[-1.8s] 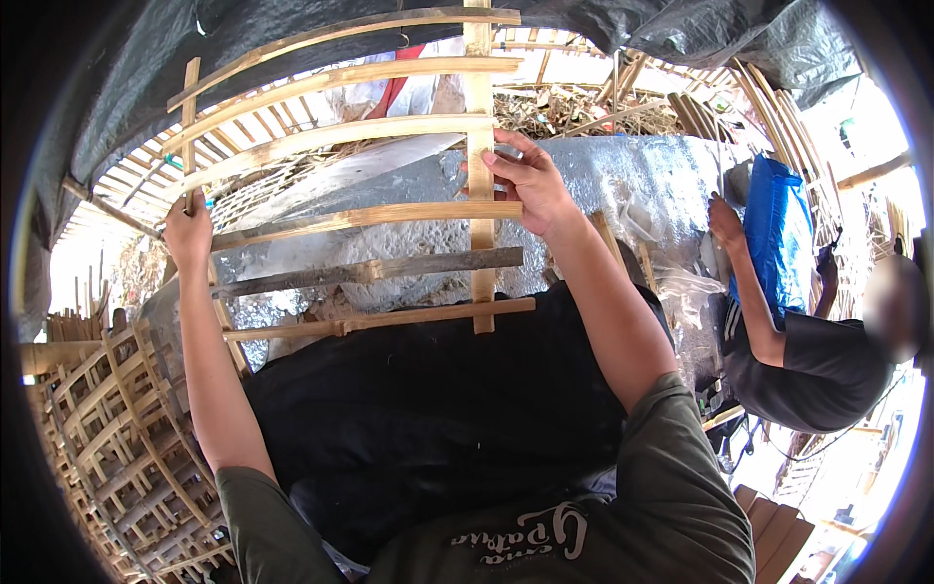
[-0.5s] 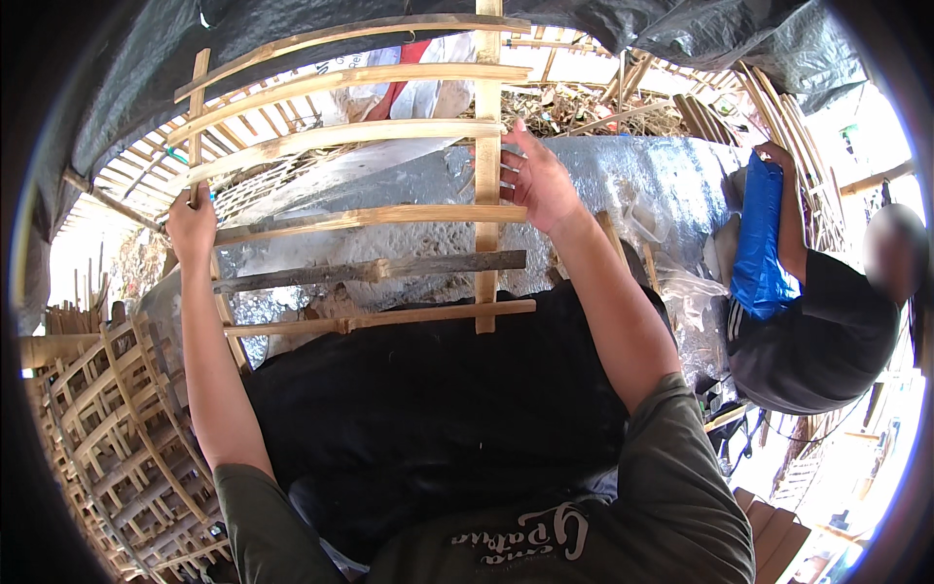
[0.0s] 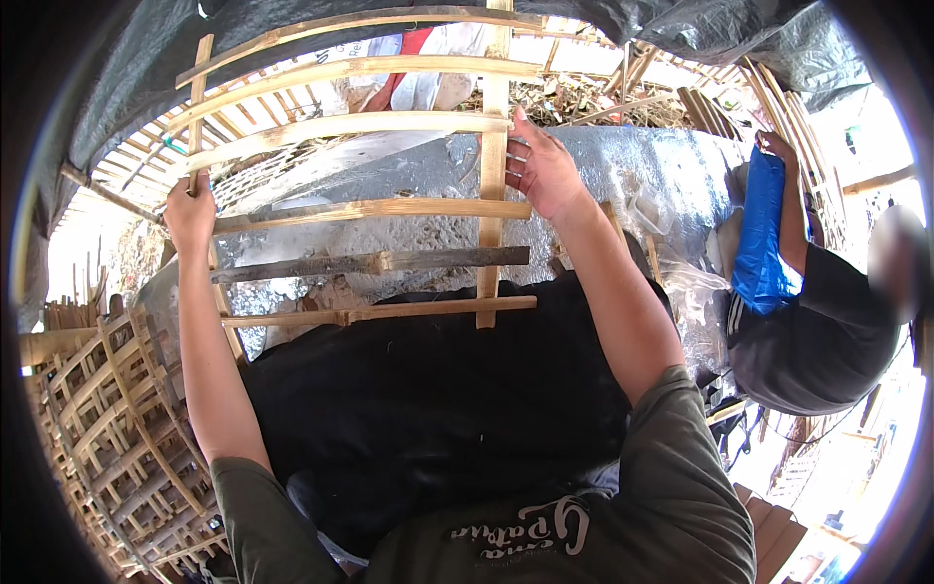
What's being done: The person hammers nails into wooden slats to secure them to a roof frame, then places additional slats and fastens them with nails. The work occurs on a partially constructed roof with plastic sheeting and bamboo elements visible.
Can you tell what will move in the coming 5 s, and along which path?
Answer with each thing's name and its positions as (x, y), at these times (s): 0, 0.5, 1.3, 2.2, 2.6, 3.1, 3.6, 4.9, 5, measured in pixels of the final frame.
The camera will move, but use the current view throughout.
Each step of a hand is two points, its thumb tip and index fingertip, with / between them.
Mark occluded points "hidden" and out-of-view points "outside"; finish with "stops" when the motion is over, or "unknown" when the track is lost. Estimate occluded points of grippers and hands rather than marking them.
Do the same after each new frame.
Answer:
bamboo slat frame: (358, 175) (362, 177) (364, 178) (363, 197) (368, 213) (366, 202) (368, 187) (352, 203) (354, 204)
left hand: (205, 168)/(202, 185) (211, 170)/(208, 186) (216, 171)/(213, 190) (234, 188)/(232, 210) (252, 214)/(249, 226) (249, 198)/(240, 205) (256, 179)/(227, 183) (479, 291)/(478, 240) (478, 291)/(477, 240)
right hand: (517, 112)/(499, 127) (511, 118)/(500, 132) (496, 129)/(510, 138) (486, 150)/(483, 155) (478, 168)/(476, 176) (476, 163)/(475, 172) (487, 150)/(485, 154) stops

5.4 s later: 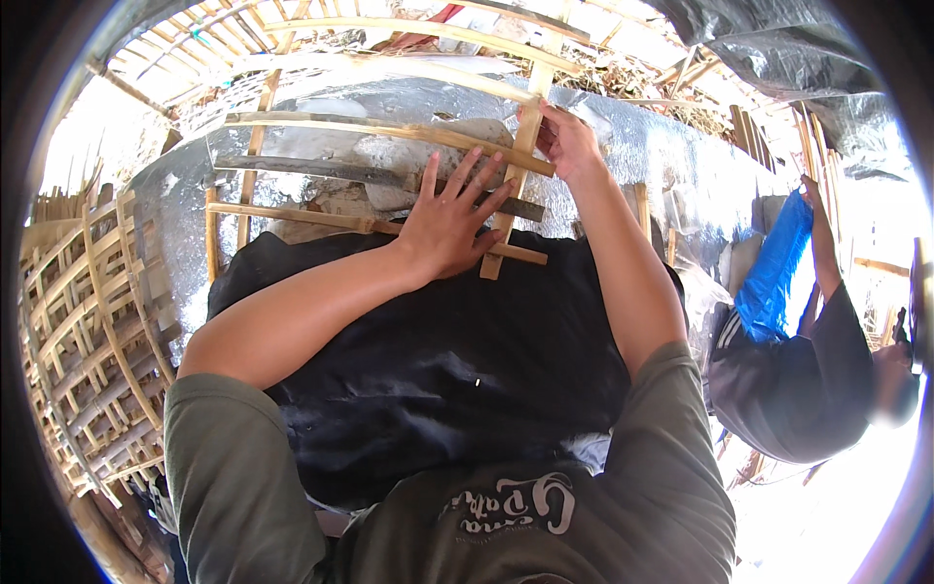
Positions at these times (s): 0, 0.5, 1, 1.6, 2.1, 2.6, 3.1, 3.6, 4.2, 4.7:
right hand: (544, 101)/(533, 104) (542, 100)/(532, 103) (557, 97)/(568, 102) (527, 110)/(558, 75) (534, 77)/(560, 49) (540, 77)/(554, 59) (544, 50)/(567, 30) (541, 47)/(569, 23) (533, 170)/(553, 116) (561, 214)/(533, 166)

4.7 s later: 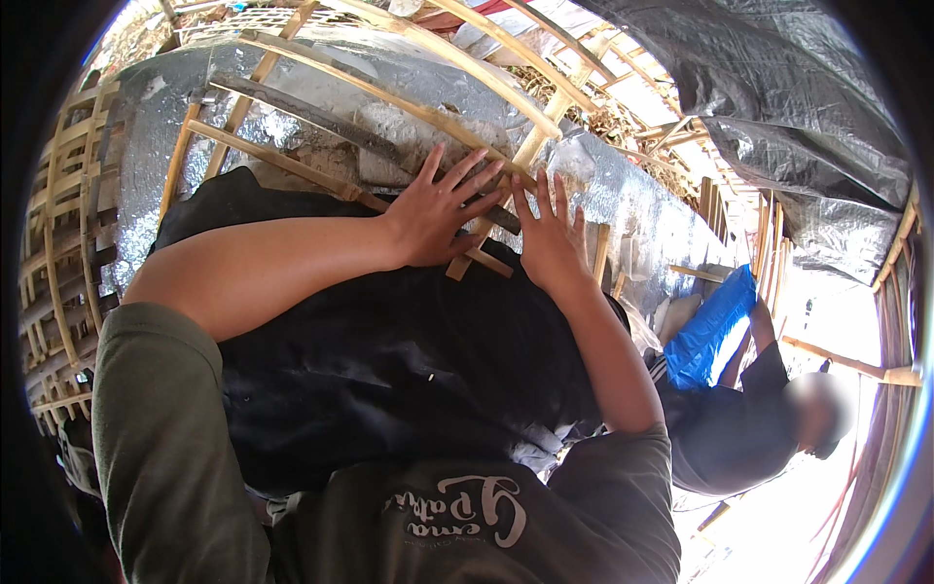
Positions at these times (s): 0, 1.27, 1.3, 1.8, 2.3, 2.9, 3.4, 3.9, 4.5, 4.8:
bamboo slat frame: (410, 85) (399, 81) (399, 79) (397, 77) (396, 77) (396, 79) (392, 76) (398, 78) (402, 75) (411, 80)
left hand: (478, 238)/(507, 188) (478, 237)/(498, 181) (479, 234)/(498, 179) (474, 222)/(499, 177) (477, 174)/(497, 122) (309, 16)/(287, 28) (304, 11)/(284, 29) (295, 14)/(275, 24) stops
right hand: (531, 232)/(518, 181) (475, 226)/(517, 177) (476, 224)/(517, 176) (465, 243)/(516, 174) (459, 255)/(511, 174) unknown

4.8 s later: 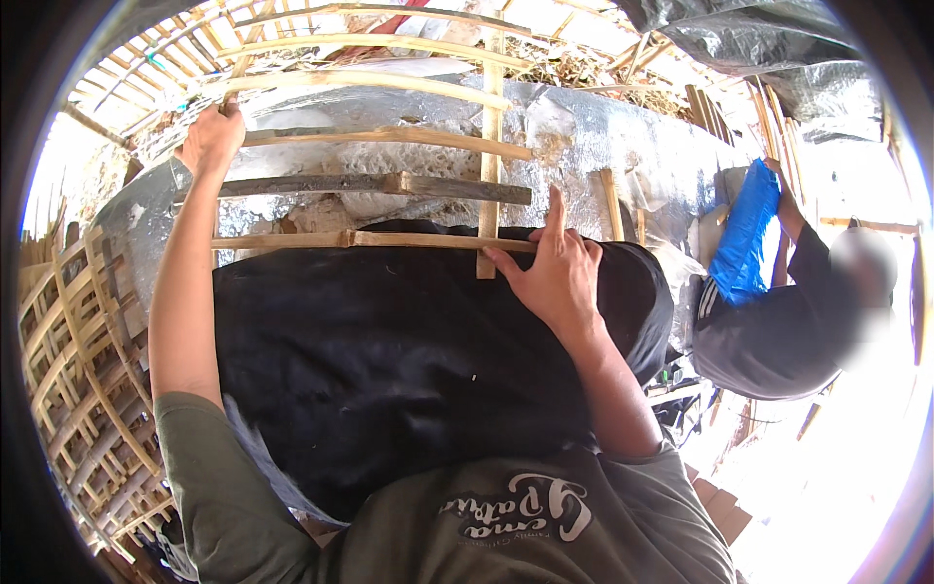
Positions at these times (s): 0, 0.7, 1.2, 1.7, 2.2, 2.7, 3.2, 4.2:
bamboo slat frame: (359, 114) (352, 110) (319, 105) stops
left hand: (233, 101)/(220, 111) (228, 105)/(215, 118) (208, 119)/(198, 134) (202, 122)/(192, 138) (200, 127)/(190, 146) stops
right hand: (493, 253)/(559, 190) (477, 268)/(498, 179) (473, 258)/(477, 174) (469, 250)/(503, 158) (477, 251)/(520, 167) (474, 253)/(477, 191) (471, 254)/(467, 194) (469, 257)/(475, 191)

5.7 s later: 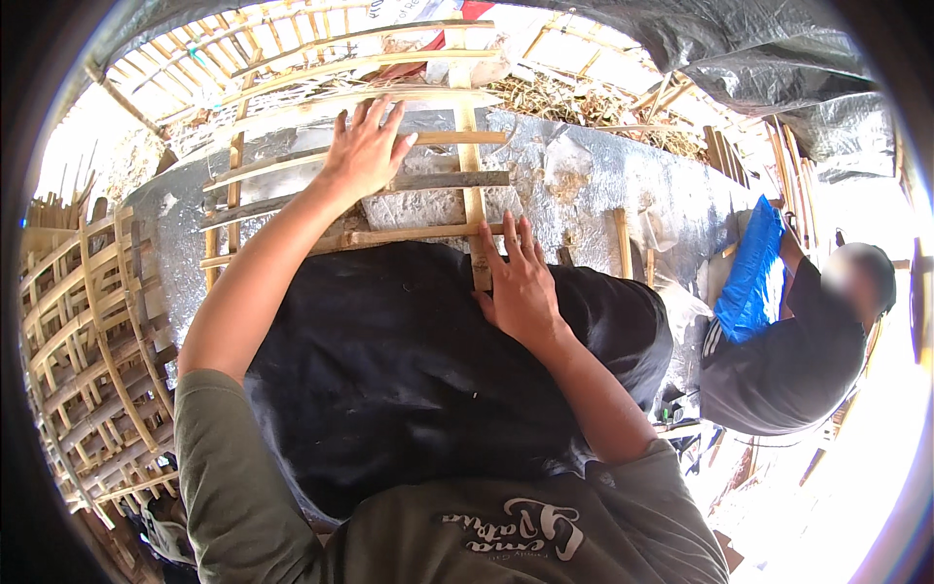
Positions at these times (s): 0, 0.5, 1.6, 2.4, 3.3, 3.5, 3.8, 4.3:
left hand: (407, 135)/(398, 99) (461, 174)/(457, 124) (462, 177)/(461, 124) (454, 198)/(446, 150) (453, 201)/(445, 155) (452, 203)/(444, 158) unknown

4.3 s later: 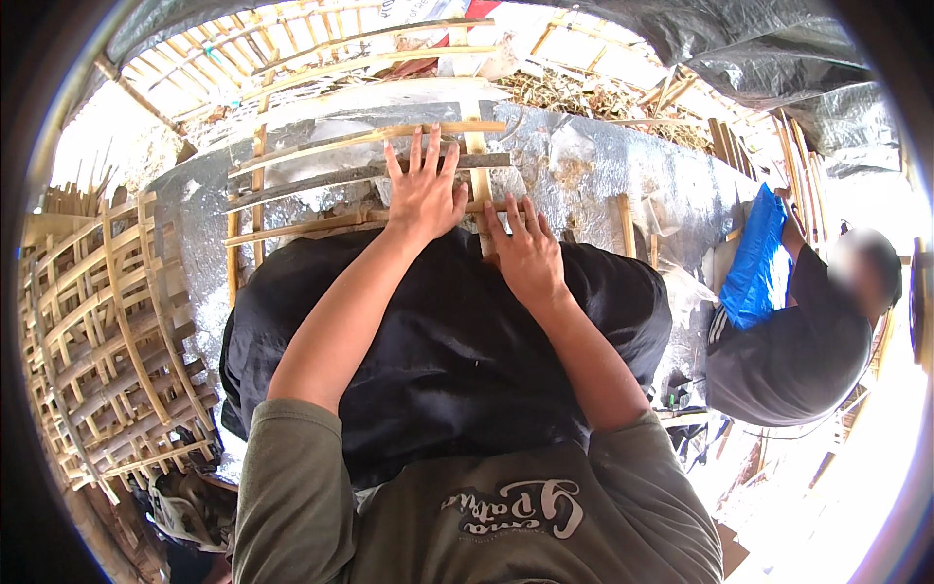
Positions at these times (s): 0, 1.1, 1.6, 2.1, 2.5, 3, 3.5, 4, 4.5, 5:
right hand: (491, 255)/(490, 205) (491, 263)/(491, 204) (493, 266)/(490, 206) (502, 254)/(492, 205) (502, 254)/(492, 206) (505, 246)/(494, 207) (493, 261)/(496, 206) (496, 59)/(490, 41) (491, 54)/(487, 50) (490, 54)/(484, 49)

